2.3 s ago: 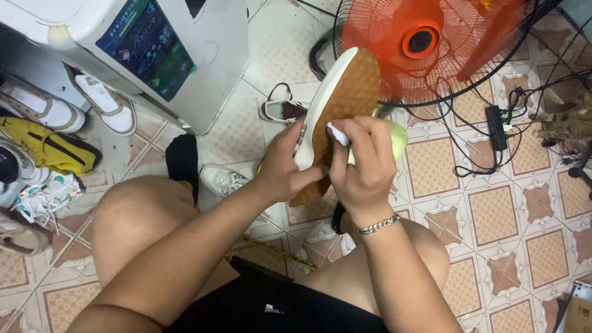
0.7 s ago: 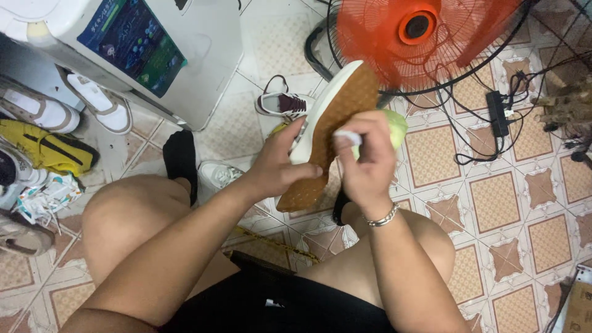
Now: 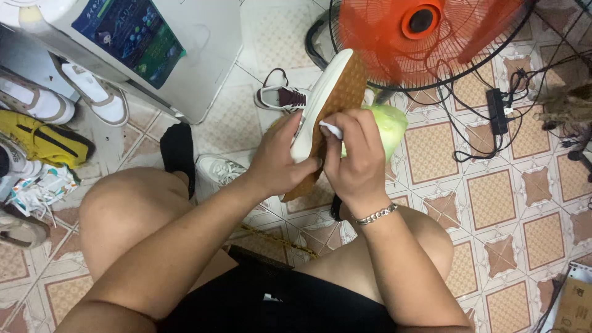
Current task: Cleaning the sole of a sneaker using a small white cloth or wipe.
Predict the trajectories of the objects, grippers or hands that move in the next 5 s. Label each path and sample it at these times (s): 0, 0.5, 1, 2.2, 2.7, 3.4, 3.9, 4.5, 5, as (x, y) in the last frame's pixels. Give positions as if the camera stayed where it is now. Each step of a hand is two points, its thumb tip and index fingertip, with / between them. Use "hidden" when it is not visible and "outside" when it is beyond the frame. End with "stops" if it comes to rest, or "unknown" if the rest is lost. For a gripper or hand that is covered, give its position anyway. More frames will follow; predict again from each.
white sneaker with brown sole: (327, 116) (323, 111) (326, 117) (268, 80) (277, 80) (341, 147) (297, 145) (299, 145) (296, 149)
small white wipe: (331, 130) (340, 141) (338, 116) (357, 131) hidden hidden (379, 109) (329, 121) (318, 120)
left hand: (316, 160)/(312, 114) (314, 153)/(309, 101) (318, 162)/(319, 107) (270, 98)/(263, 63) (279, 100)/(309, 92) (333, 167)/(318, 100) (308, 115)/(286, 83) (283, 100)/(283, 86) (289, 101)/(290, 91)
right hand: (330, 130)/(332, 120) (334, 140)/(337, 136) (336, 115)/(343, 106) (352, 127)/(352, 123) (339, 122)/(333, 101) (329, 165)/(343, 92) (372, 104)/(371, 83) (325, 125)/(332, 112) (324, 126)/(318, 117)

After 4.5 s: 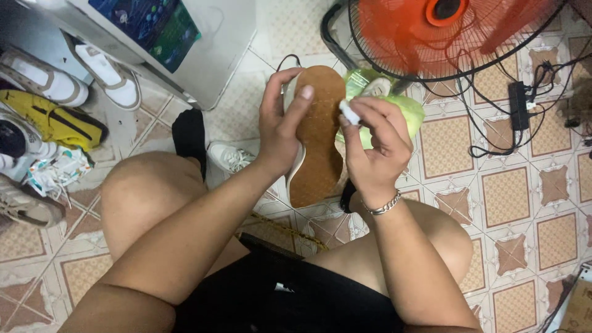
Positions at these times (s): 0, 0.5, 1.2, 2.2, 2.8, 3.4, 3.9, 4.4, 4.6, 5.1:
white sneaker with brown sole: (316, 137) (313, 141) (314, 141) (316, 147) (316, 153) (317, 154) (312, 163) (315, 163) (315, 165) (312, 169)
small white wipe: (350, 113) (339, 112) (340, 121) (338, 116) (329, 124) (331, 123) (315, 125) (325, 129) (332, 129) (321, 135)
left hand: (303, 90)/(302, 75) (309, 91)/(310, 80) (314, 96)/(311, 76) (305, 92)/(305, 87) (305, 96)/(308, 93) (305, 94)/(310, 100) (296, 90)/(314, 97) (302, 92)/(313, 106) (304, 93)/(313, 107) (306, 96)/(313, 114)
right hand: (345, 117)/(354, 104) (343, 118)/(339, 109) (347, 125)/(345, 115) (341, 113)/(337, 110) (331, 120)/(329, 117) (334, 121)/(331, 113) (321, 123)/(314, 115) (331, 128)/(324, 120) (339, 128)/(327, 123) (327, 134)/(321, 126)

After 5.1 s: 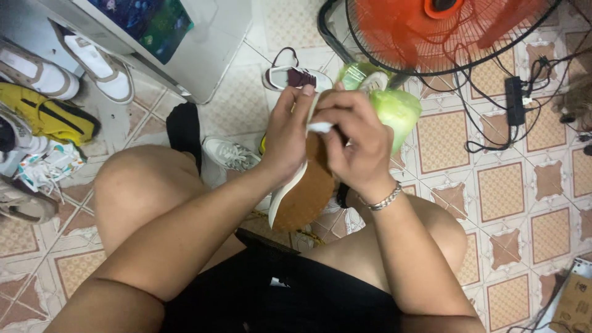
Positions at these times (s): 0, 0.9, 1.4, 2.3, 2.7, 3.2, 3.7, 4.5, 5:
white sneaker with brown sole: (311, 162) (312, 162) (312, 162) (308, 152) (311, 153) (309, 155) (311, 153) (310, 148) (307, 138)
small white wipe: (320, 127) (342, 108) (345, 101) (319, 125) (315, 128) (313, 123) (327, 120) (346, 112) (328, 119)
left hand: (304, 86)/(312, 106) (314, 94)/(316, 108) (314, 94)/(320, 111) (287, 78)/(301, 94) (284, 83)/(302, 87) (286, 80)/(300, 95) (291, 80)/(301, 100) (283, 75)/(304, 88) (293, 78)/(299, 75)
right hand: (326, 125)/(320, 117) (344, 110)/(340, 103) (343, 102)/(344, 96) (324, 126)/(317, 118) (320, 127)/(316, 120) (320, 122)/(313, 115) (328, 116)/(325, 112) (348, 110)/(346, 105) (333, 120)/(331, 112)

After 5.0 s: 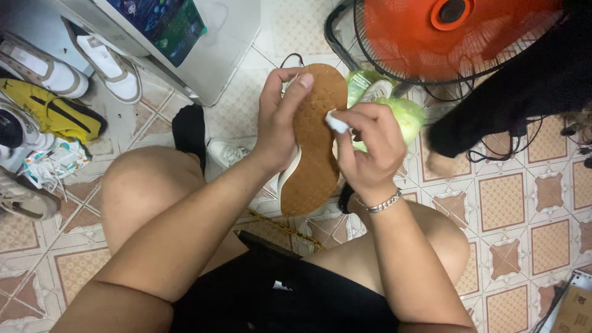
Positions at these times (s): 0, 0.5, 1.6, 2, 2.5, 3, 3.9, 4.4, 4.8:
white sneaker with brown sole: (314, 141) (303, 120) (309, 127) (296, 114) hidden hidden (347, 110) (349, 111) (349, 99)
small white wipe: (336, 122) (327, 121) (334, 116) (324, 112) hidden hidden (401, 82) (374, 87) (380, 86)
left hand: (303, 81)/(308, 78) (309, 99)/(278, 72) (313, 91)/(296, 69) (308, 108)/(272, 80) unknown
right hand: (340, 123)/(340, 115) (329, 124)/(329, 114) (346, 119)/(340, 106) (325, 122)/(323, 105) (282, 121)/(284, 107) (349, 106)/(336, 95) (394, 91)/(404, 71) (384, 93)/(383, 76) (380, 89)/(383, 73)

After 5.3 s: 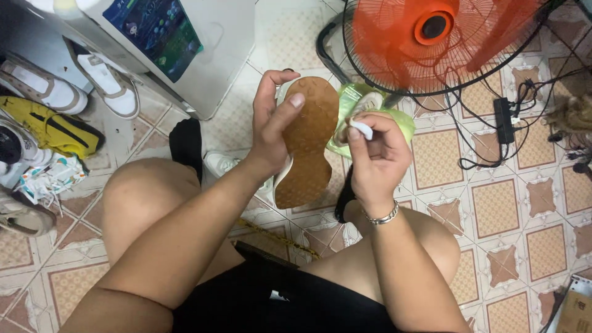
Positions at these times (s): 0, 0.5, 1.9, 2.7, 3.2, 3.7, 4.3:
white sneaker with brown sole: (305, 143) (305, 143) (295, 129) (278, 106) (285, 104) (293, 128) (291, 127)
small white wipe: (361, 130) (361, 116) (339, 128) (287, 164) (297, 147) (308, 129) (310, 136)
left hand: (299, 99)/(297, 79) (296, 96)/(298, 82) (260, 63)/(281, 61) (216, 52)/(238, 44) (234, 51)/(247, 54) (258, 74)/(270, 70) (270, 84)/(267, 70)
right hand: (353, 130)/(358, 123) (373, 128)/(365, 108) (340, 129)/(344, 123) (296, 170)/(291, 161) (286, 204)/(269, 199) (319, 134)/(320, 126) (314, 136)/(313, 131)

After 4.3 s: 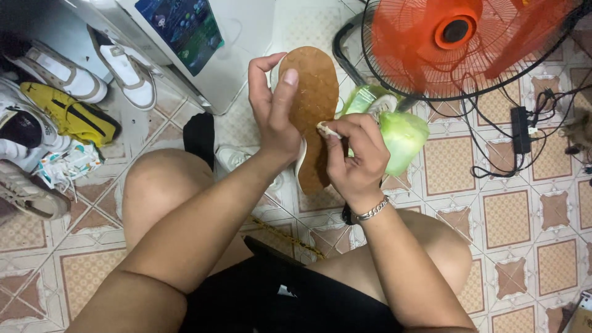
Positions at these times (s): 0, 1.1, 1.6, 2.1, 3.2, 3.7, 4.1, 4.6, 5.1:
white sneaker with brown sole: (310, 120) (324, 145) (321, 153) (327, 150) (325, 154) (326, 154) (326, 157) (325, 159) (328, 165)
small white wipe: (327, 130) (335, 125) (327, 131) (347, 124) (348, 122) (354, 123) (339, 126) (360, 126) (365, 120)
left hand: (292, 77)/(289, 64) (313, 87)/(312, 83) (320, 91)/(318, 91) (320, 92)/(321, 92) (332, 101)/(323, 92) (334, 103)/(325, 95) (329, 101)/(324, 98) (314, 93)/(323, 106) (328, 103)/(332, 113)
right hand: (332, 131)/(331, 125) (341, 125)/(340, 118) (334, 126)/(334, 120) (341, 120)/(343, 117) (345, 118)/(349, 113) (350, 121)/(352, 118) (342, 124)/(345, 119) (357, 124)/(357, 120) (356, 120)/(360, 115)

